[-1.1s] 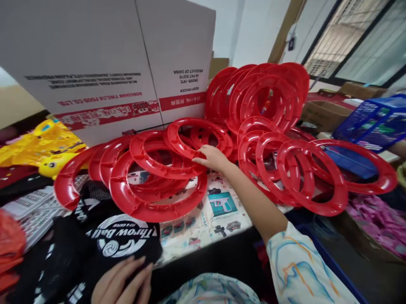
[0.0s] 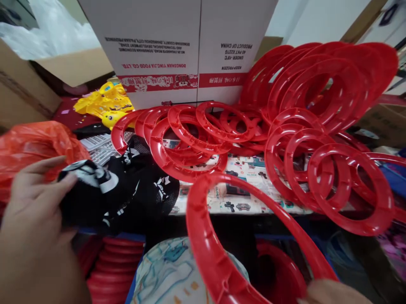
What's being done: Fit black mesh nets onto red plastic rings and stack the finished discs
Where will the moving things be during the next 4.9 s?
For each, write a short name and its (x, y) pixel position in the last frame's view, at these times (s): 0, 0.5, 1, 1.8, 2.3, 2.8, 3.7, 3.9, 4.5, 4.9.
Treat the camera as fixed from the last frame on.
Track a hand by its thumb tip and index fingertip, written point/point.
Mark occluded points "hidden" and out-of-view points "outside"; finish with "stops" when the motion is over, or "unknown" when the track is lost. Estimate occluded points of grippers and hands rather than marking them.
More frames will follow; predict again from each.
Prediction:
red plastic ring: hidden (250, 225) (236, 225) stops
black mesh net with white logo: (89, 193) (149, 195) (204, 245) (238, 229) (242, 253) (251, 222) (231, 205) stops
left hand: (81, 177)/(62, 158) (157, 203)/(157, 192) (207, 246)/(212, 208) (232, 243)/(243, 250) unknown

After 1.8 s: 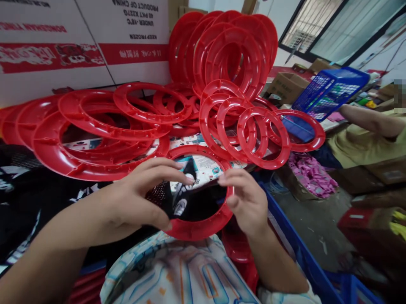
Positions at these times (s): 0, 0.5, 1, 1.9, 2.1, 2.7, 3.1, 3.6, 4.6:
black mesh net with white logo: (173, 194) (178, 212) (185, 183) (179, 178) (181, 180) stops
right hand: (214, 206)/(208, 185) (184, 206)/(188, 201) (191, 171)/(199, 171) (170, 172)/(169, 173) (170, 165)/(171, 167) (170, 159)/(177, 164) (168, 158)/(179, 164) (169, 158)/(178, 163) (178, 152)/(179, 156)

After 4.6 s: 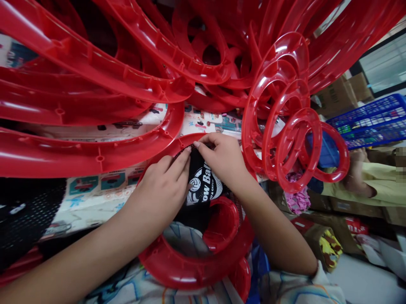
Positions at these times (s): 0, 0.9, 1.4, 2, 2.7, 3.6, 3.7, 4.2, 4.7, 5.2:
black mesh net with white logo: (193, 186) (195, 187) (194, 186) (193, 187) (194, 192) (194, 193) (194, 193) (194, 193) (193, 195) (191, 195)
left hand: (184, 180)/(191, 156) (188, 187)/(189, 159) (185, 180)/(203, 158) (188, 177)/(196, 154) (192, 183)/(200, 161) (192, 183)/(200, 155) (192, 183)/(199, 156) (192, 184)/(198, 156) (188, 185)/(193, 156) (197, 179)/(202, 153)
right hand: (196, 141)/(195, 147) (202, 150)/(200, 154) (203, 141)/(201, 148) (203, 143)/(203, 147) (209, 148)/(205, 153) (209, 147)/(207, 153) (209, 146)/(206, 152) (207, 145)/(207, 151) (209, 154)/(208, 156) (211, 149)/(207, 153)

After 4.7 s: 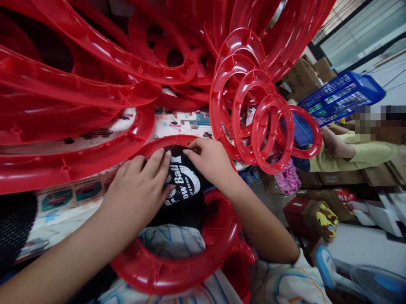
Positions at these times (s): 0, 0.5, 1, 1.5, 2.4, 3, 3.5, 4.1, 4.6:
red plastic ring: (176, 213) (176, 213) (176, 213) (176, 213) (176, 213) (170, 215) (170, 214) (170, 217) (165, 220)
black mesh net with white logo: (176, 187) (175, 188) (176, 187) (175, 186) (174, 189) (172, 189) (171, 189) (172, 189) (169, 192)
left hand: (169, 179)/(169, 151) (178, 172)/(179, 147) (179, 172)/(178, 146) (178, 171)/(178, 145) (175, 173)/(173, 146) (183, 169)/(184, 142) (183, 169)/(185, 142) (183, 169)/(185, 144) (182, 171)/(182, 141)
right hand: (185, 146)/(186, 150) (187, 142)/(185, 147) (186, 139)/(186, 146) (186, 138)/(186, 145) (189, 146)/(187, 151) (192, 140)/(192, 144) (193, 140)/(192, 142) (196, 146)/(195, 149) (194, 155)/(196, 156)

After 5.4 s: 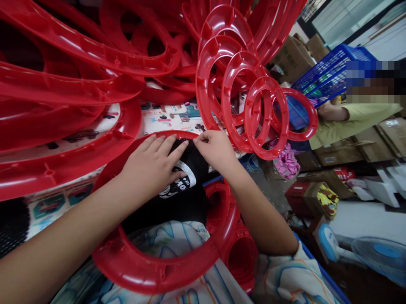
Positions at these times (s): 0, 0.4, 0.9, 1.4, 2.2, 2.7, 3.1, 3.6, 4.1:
red plastic ring: (165, 211) (165, 210) (163, 212) (164, 212) (160, 211) (160, 212) (161, 212) (171, 220) (179, 218)
black mesh net with white logo: (169, 186) (168, 185) (167, 187) (165, 187) (165, 187) (165, 187) (166, 186) (170, 199) (171, 201)
left hand: (181, 169)/(184, 141) (183, 167)/(186, 140) (180, 168)/(182, 140) (185, 167)/(185, 139) (185, 169)/(192, 144) (185, 168)/(191, 142) (185, 168)/(189, 141) (178, 183)/(172, 151) (177, 154)/(178, 149)
right hand: (196, 138)/(194, 144) (198, 139)/(197, 144) (195, 148)/(195, 150) (200, 142)/(199, 147) (202, 142)/(202, 147) (203, 141)/(203, 144) (204, 165)/(206, 172) (184, 160)/(190, 158) (185, 157)/(190, 161)

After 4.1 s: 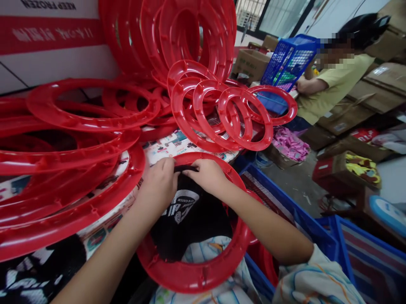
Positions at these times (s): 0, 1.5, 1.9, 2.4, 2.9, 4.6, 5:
red plastic ring: (192, 221) (190, 222) (188, 223) (188, 224) (187, 225) (189, 236) (190, 234)
black mesh net with white logo: (184, 211) (181, 212) (180, 211) (180, 212) (180, 211) (179, 225) (180, 224)
left hand: (176, 170)/(176, 166) (179, 178)/(185, 165) (180, 178)/(185, 166) (179, 180)/(188, 165) (179, 182)/(190, 166) (169, 186)/(180, 170) (185, 176)/(182, 173)
right hand: (184, 171)/(190, 173) (197, 163)/(198, 168) (202, 160)/(202, 165) (200, 158)/(201, 162) (198, 157)/(199, 161) (188, 174)/(192, 172) (195, 171)/(197, 175)

